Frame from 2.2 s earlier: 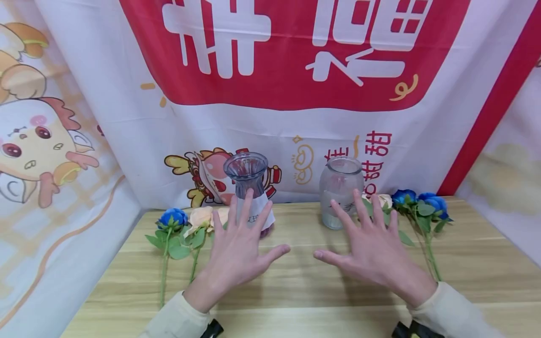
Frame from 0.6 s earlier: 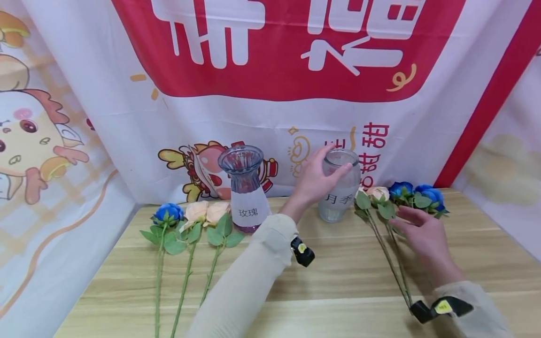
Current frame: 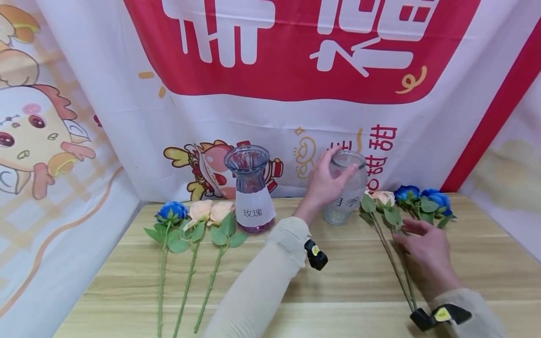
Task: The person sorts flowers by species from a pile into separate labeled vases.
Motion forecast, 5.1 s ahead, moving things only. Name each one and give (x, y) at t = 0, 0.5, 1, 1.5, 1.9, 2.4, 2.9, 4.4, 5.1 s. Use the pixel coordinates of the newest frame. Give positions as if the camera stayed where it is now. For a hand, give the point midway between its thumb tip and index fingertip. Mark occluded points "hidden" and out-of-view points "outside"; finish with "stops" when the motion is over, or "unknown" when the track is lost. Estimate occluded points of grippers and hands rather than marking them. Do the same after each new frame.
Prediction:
peach rose: (395, 232) (399, 234) (402, 206) (422, 182) (441, 168) (465, 163) (461, 153) (377, 140) (354, 149)
right hand: (395, 226) (393, 226) (395, 208) (409, 184) (424, 169) (437, 161) (426, 152) (360, 149) (378, 164)

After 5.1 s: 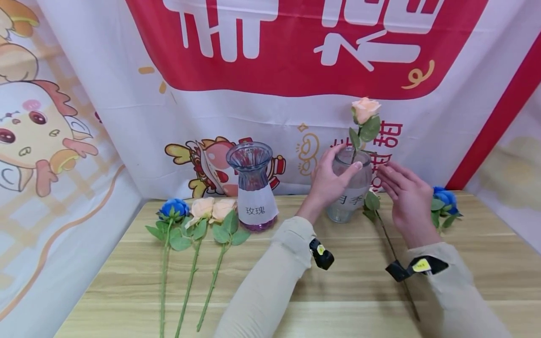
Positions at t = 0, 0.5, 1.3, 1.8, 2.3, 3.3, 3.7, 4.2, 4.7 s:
peach rose: (385, 231) (385, 231) (385, 231) (381, 230) (394, 208) (440, 180) (453, 172) (458, 154) (448, 136)
right hand: (383, 161) (389, 191) (380, 225) (376, 228) (387, 209) unknown

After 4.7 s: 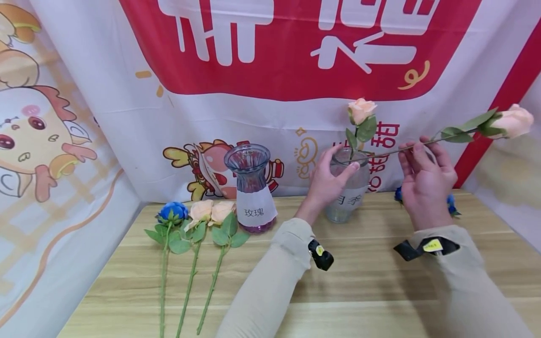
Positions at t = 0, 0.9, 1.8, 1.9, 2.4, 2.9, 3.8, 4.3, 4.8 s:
peach rose: (444, 139) (407, 128) (374, 145) stops
left hand: (346, 153) (346, 153) (345, 153) (345, 153) (345, 153) (345, 152) (248, 194) (213, 231) (216, 253)
right hand: (417, 139) (377, 139) (375, 161) (374, 164) (364, 169) stops

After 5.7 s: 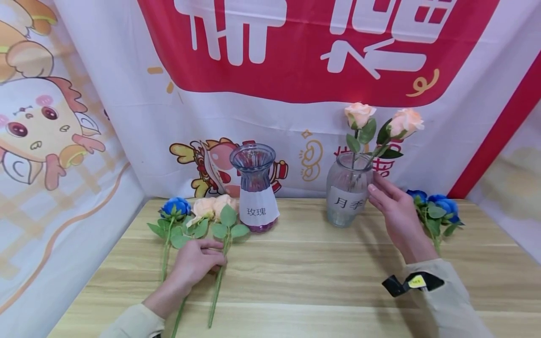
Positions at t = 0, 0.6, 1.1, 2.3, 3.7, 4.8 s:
peach rose: (227, 244) (226, 204) (240, 180) (297, 140) (336, 143) (349, 154)
left hand: (222, 252) (231, 209) (254, 180) (310, 144) (337, 153) (289, 188)

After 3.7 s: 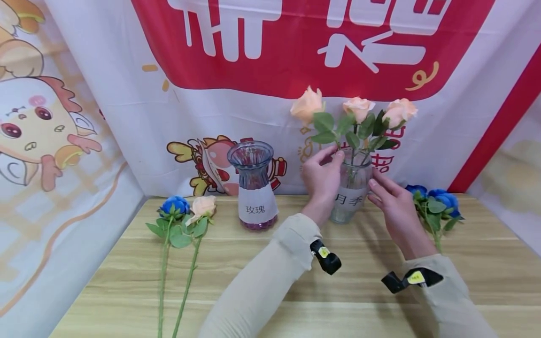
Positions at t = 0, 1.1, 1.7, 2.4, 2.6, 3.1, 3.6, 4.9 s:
peach rose: (334, 139) (348, 150) stops
peach rose: (197, 247) (197, 247) (197, 247) (197, 247) (197, 247) (193, 253) (203, 251) (217, 185)
left hand: (336, 149) (287, 186) (233, 219) (190, 249) (191, 252) (195, 256) (199, 256) (242, 186)

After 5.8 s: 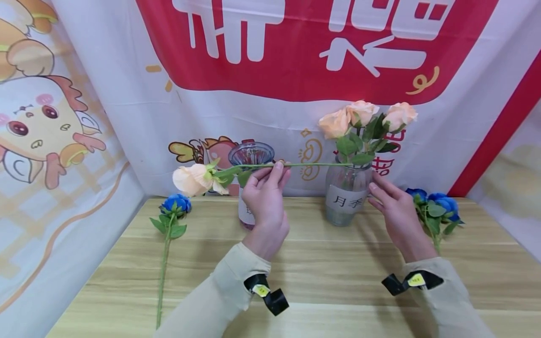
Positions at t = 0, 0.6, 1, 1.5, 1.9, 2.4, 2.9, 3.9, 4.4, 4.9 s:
peach rose: (249, 167) (276, 148) (300, 136) (323, 134) (329, 136) (333, 136) (335, 140) (335, 146) stops
left hand: (274, 164) (300, 150) (319, 146) (333, 148) (328, 142) (332, 140) (334, 146) (258, 135) (234, 146) (236, 150)

